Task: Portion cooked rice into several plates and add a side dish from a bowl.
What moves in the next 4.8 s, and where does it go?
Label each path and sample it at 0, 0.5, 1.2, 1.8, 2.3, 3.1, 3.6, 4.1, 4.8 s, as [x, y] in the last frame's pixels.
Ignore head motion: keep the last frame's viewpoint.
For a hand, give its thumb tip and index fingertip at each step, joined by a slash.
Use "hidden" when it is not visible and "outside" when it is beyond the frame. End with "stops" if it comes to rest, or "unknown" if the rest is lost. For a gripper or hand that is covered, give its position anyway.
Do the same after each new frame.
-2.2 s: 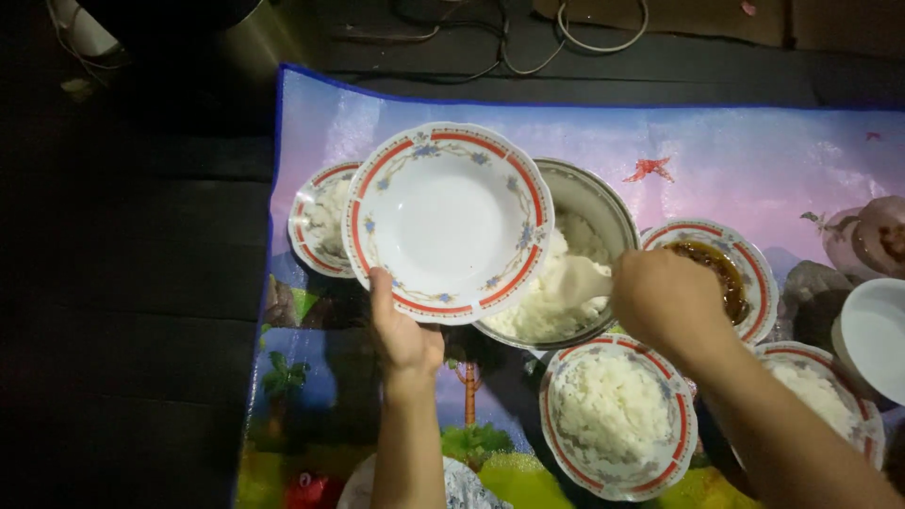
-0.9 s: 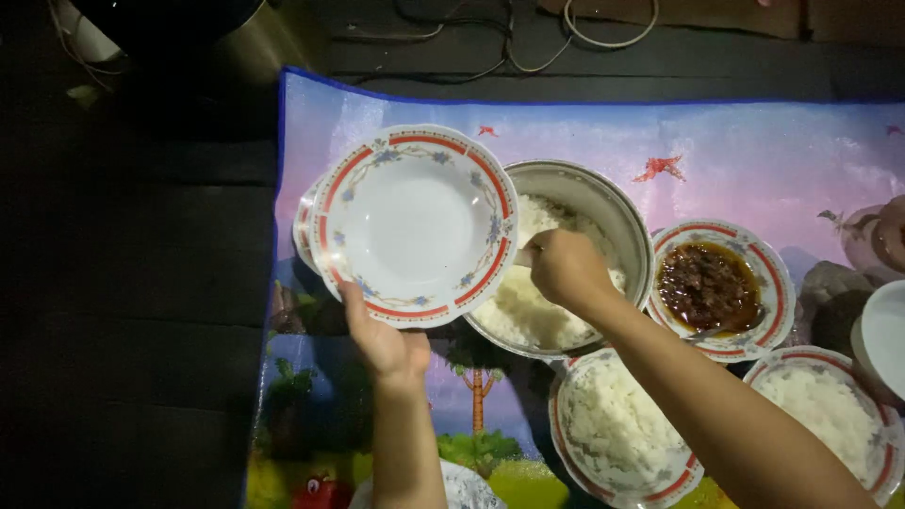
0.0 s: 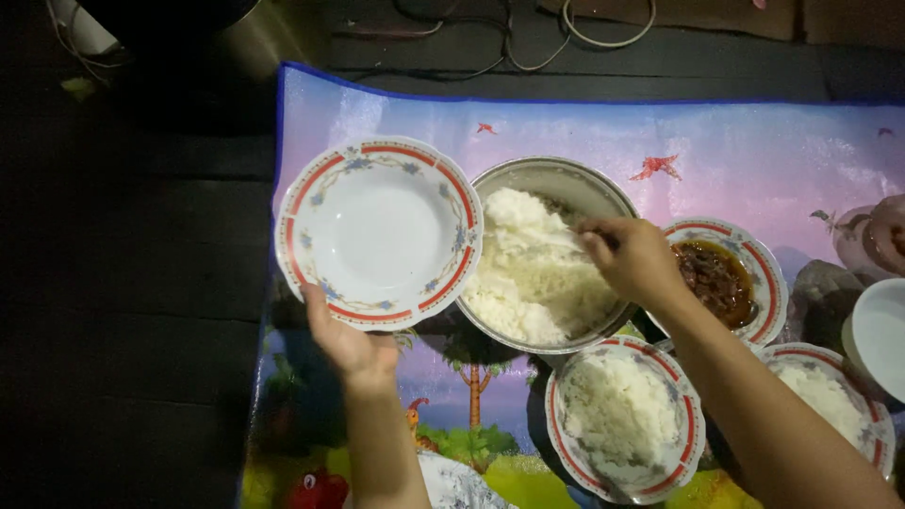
red-rimmed floral plate: [379, 233] [415, 234] [473, 239] [464, 236] [420, 231] [413, 233] [407, 232] [396, 228] [402, 227]
white rice paddle: [563, 238] [608, 213] [516, 214] [550, 188] [572, 208] [560, 243] [535, 262] [535, 248] [596, 236]
left hand: [303, 287]/[326, 246] [338, 274]/[364, 244] [389, 267]/[419, 241] [376, 268]/[408, 240] [341, 277]/[369, 242] [336, 278]/[365, 244] [330, 283]/[361, 246] [327, 286]/[351, 251] [327, 277]/[357, 240]
right hand: [584, 239]/[579, 230] [643, 217]/[631, 211] [566, 235]/[554, 222] [618, 223]/[610, 209] [605, 230]/[605, 221] [576, 250]/[566, 243] [547, 255]/[543, 254] [553, 245]/[549, 245] [628, 243]/[622, 237]

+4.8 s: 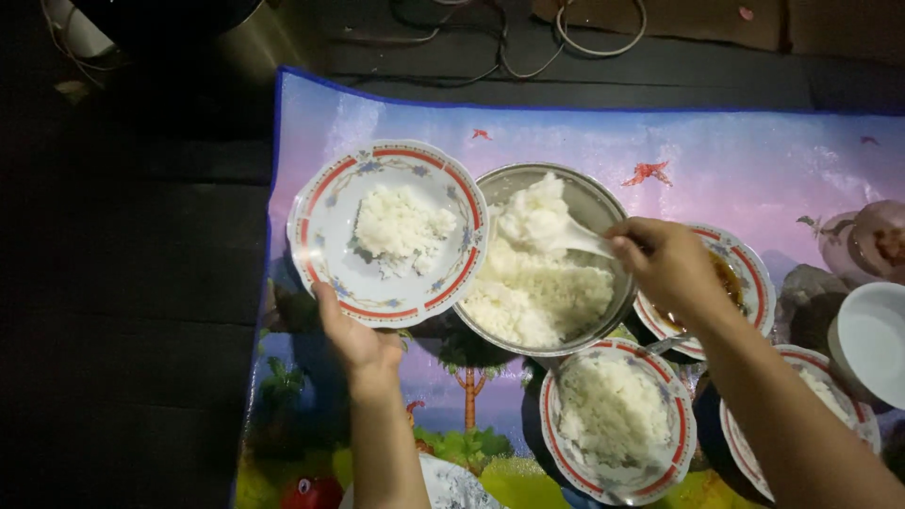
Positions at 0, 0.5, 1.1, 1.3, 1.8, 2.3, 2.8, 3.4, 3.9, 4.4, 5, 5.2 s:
red-rimmed floral plate: [389, 233] [422, 233] [458, 238] [460, 241] [457, 243] [464, 246] [465, 248] [479, 251] [503, 261] [491, 258] stops
white rice paddle: [583, 239] [563, 232] [526, 239] [519, 224] [566, 205] [532, 236] [509, 265] [489, 272] [503, 284] [516, 256] [489, 309] [480, 298]
left hand: [314, 285]/[344, 247] [347, 278]/[372, 248] [373, 273]/[400, 243] [372, 275]/[399, 242] [371, 277]/[400, 246] [378, 278]/[405, 247] [382, 281]/[409, 250] [387, 280]/[415, 249] [410, 280]/[441, 253] [392, 284]/[423, 253] stops
right hand: [614, 245]/[607, 239] [604, 240]/[593, 231] [554, 233]/[548, 228] [569, 222]/[557, 213] [633, 228]/[630, 214] [590, 274]/[585, 260] [581, 326]/[559, 296] [551, 333]/[535, 304] [554, 316]/[548, 305] [586, 306]/[578, 293] [567, 346]/[542, 321] [568, 356]/[533, 320]

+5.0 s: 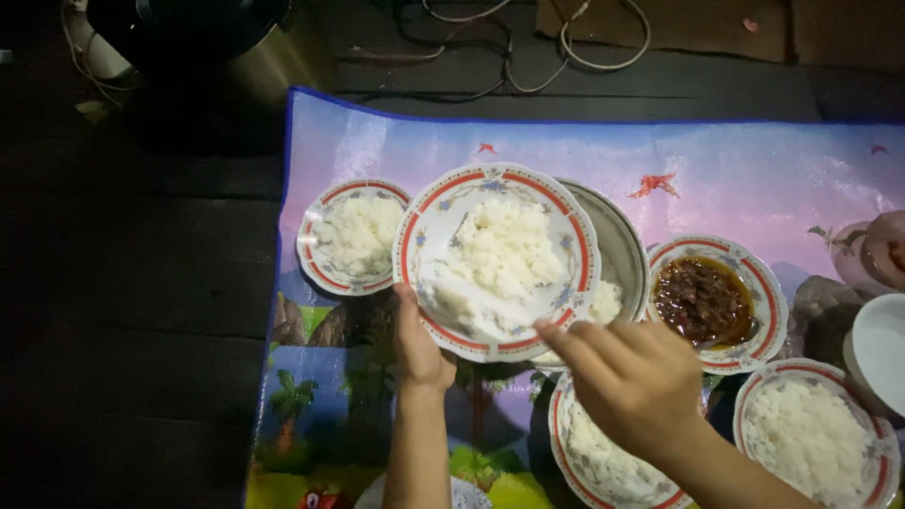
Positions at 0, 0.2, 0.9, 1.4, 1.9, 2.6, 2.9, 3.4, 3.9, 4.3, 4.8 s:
red-rimmed floral plate: [496, 262] [495, 262] [486, 266] [487, 265] [478, 261] [446, 257] [450, 258] [466, 261] [529, 273] [605, 280] [723, 268]
white rice paddle: [488, 307] [480, 297] [504, 265] [532, 233] [553, 224] [595, 276] [558, 266] hidden hidden hidden hidden
left hand: [395, 286]/[427, 256] [392, 286]/[429, 256] [388, 285]/[427, 256] [388, 284]/[425, 251] [381, 283]/[418, 251] [356, 293]/[390, 259] [356, 294]/[392, 261] [368, 290]/[406, 261] [425, 284]/[458, 262] [525, 303]/[532, 267] [678, 288]/[656, 243]
right hand: [564, 342]/[539, 318] [565, 353]/[531, 318] [570, 304]/[552, 288] [586, 269]/[580, 265] [613, 272]/[600, 260] [640, 295]/[626, 283] [574, 279]/[580, 282] [573, 238]/[575, 244] [637, 251]/[615, 249] [740, 270]/[713, 263] [865, 274]/[837, 267]

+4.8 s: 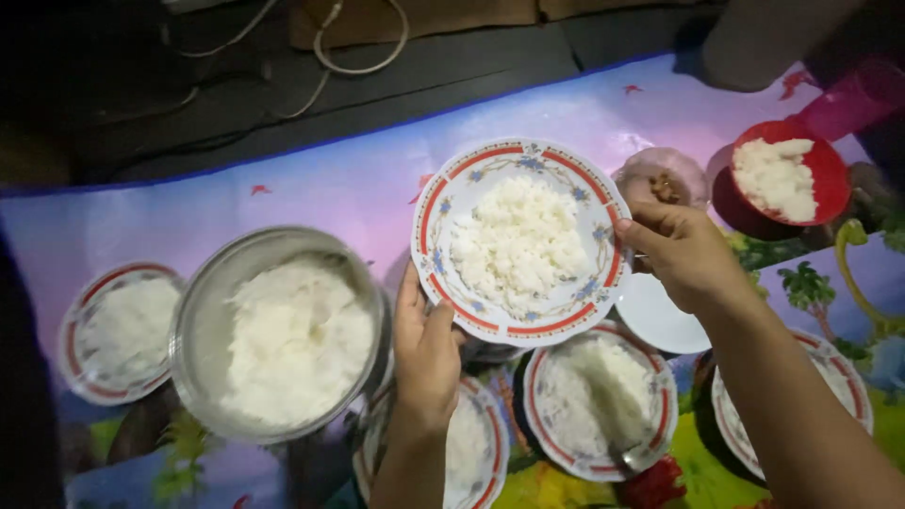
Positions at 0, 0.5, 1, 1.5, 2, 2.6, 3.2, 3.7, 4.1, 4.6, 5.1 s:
red-rimmed floral plate: [520, 242] [513, 173] [489, 162] [487, 158] [499, 154] stops
small glass side-dish bowl: [662, 184] [662, 184] [662, 184] [662, 184] [662, 184] [614, 174] stops
plain white bowl: [659, 315] [659, 315] [659, 315] [659, 315] [659, 315] [659, 315] [674, 292] [668, 289] [621, 276] [567, 287] [543, 307]
left hand: [451, 296]/[429, 250] [456, 212]/[443, 178] [440, 196]/[424, 173] [444, 186]/[431, 166] [561, 182]/[547, 165] [568, 202]/[552, 189] [616, 281]/[613, 258] [598, 273]/[602, 254] [544, 267]/[540, 246] [494, 296]/[486, 270] [465, 322]/[461, 293]
right hand: [620, 225]/[604, 221] [580, 185]/[569, 178] [546, 176]/[541, 170] [544, 169]/[536, 169] [668, 167]/[673, 140] [650, 184]/[648, 160] [695, 288]/[689, 283] [698, 290]/[681, 272] [656, 283]/[645, 278] [614, 294]/[602, 286] [598, 308]/[587, 301]

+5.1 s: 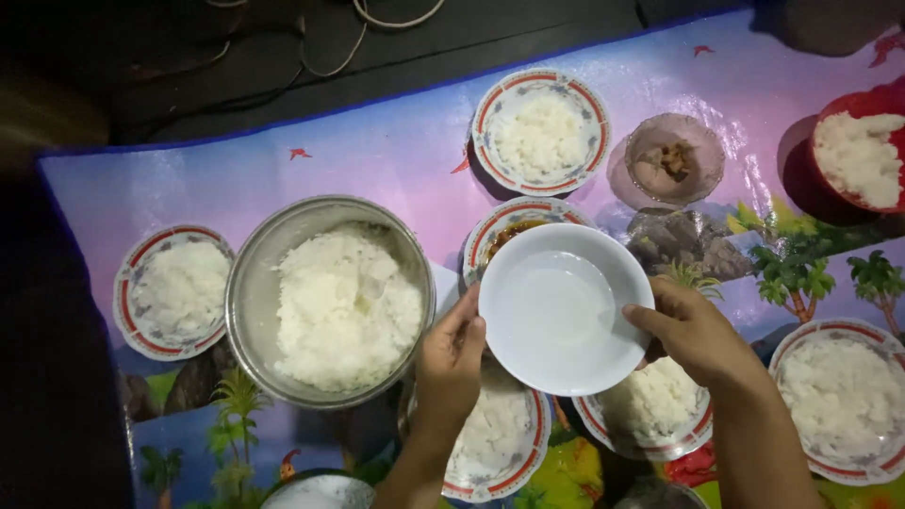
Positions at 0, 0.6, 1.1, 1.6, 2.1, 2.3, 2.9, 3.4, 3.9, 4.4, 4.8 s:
metal rice pot: [331, 301] [330, 282] [320, 256] [293, 171] [280, 140] stops
plain white bowl: [566, 310] [547, 318] [527, 320] [507, 313] [457, 301] [438, 305] [391, 306] [375, 308] [374, 309] [344, 309] [344, 309]
left hand: [481, 318]/[479, 285] [352, 387]/[359, 381] [343, 360]/[344, 361] [299, 268]/[297, 274] [269, 253]/[270, 253] [315, 285]/[343, 276] [328, 309]/[328, 290] [315, 314]/[315, 300] [315, 314]/[316, 300] [317, 315]/[292, 291] [443, 283]/[404, 233]
right hand: [629, 310]/[617, 299] [607, 319]/[594, 305] [587, 322]/[574, 307] [565, 315]/[557, 312] [514, 305]/[504, 290] [495, 305]/[486, 290] [452, 297]/[443, 296] [427, 300]/[425, 288] [423, 302]/[423, 298] [425, 307]/[434, 269] [478, 281]/[489, 227]

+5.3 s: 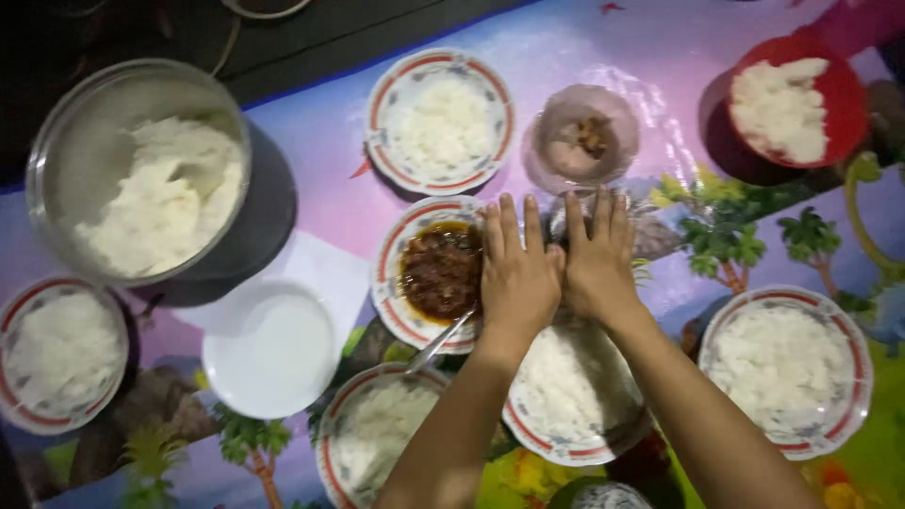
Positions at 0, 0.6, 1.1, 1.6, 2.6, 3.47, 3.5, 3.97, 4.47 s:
left hand: [558, 251]/[526, 198] [583, 235]/[543, 198] [582, 224]/[541, 186] [582, 228]/[542, 191] [576, 234]/[536, 197] [737, 95]/[693, 53] [752, 79]/[709, 40] [832, 30]/outside [818, 28]/[769, 6]
right hand: [551, 248]/[573, 191] [578, 236]/[596, 191] [590, 235]/[595, 190] [589, 235]/[595, 198] [579, 239]/[587, 201] [811, 77]/[828, 9] [826, 63]/outside outside outside

